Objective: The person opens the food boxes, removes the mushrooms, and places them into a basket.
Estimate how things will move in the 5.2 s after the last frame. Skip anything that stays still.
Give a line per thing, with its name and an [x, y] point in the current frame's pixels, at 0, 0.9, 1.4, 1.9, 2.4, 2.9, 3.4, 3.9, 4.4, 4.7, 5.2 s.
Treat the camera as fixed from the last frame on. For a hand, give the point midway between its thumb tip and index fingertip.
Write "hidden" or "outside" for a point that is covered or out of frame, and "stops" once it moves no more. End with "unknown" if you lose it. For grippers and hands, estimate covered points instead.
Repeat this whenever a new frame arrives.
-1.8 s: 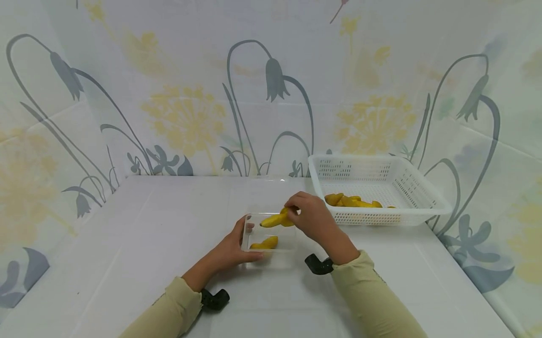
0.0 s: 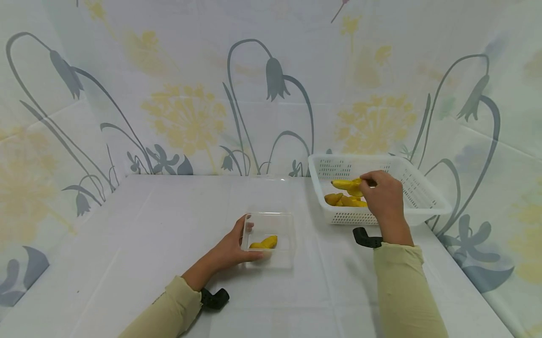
slender yellow mushroom: [349, 186] [368, 193] [370, 198] [374, 205] stops
right hand: [364, 179] [382, 187] [386, 191] [387, 194] [377, 190] [366, 188] [352, 188] [335, 190] [320, 196] [311, 201] [298, 209]

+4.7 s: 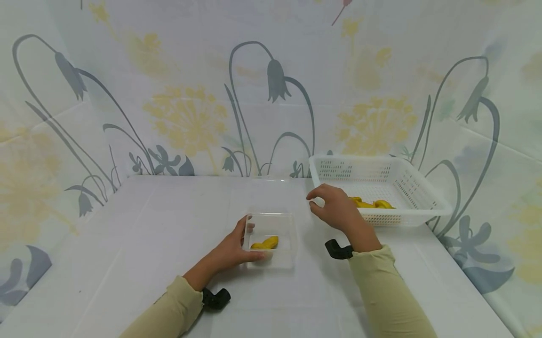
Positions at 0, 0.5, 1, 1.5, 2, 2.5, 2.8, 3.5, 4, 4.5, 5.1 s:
round-capped yellow mushroom: [266, 243] [266, 243] [266, 243] [266, 243] [266, 243] [266, 243] [264, 244] [263, 243] [262, 238] [270, 231] [282, 218]
right hand: [311, 202] [299, 210] [291, 217] [281, 225] [272, 231] [269, 242] [268, 244] [269, 244] [271, 236] [277, 228] [290, 216]

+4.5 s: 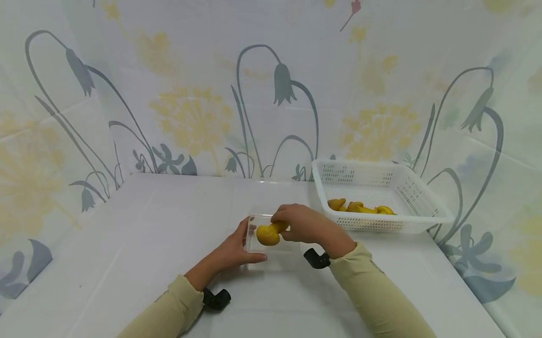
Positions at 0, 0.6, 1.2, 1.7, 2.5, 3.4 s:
round-capped yellow mushroom: [272, 233] [285, 220] [299, 207] [318, 197] [342, 189] [357, 192]
right hand: [279, 230] [293, 218] [307, 207] [325, 198] [349, 191] [363, 194]

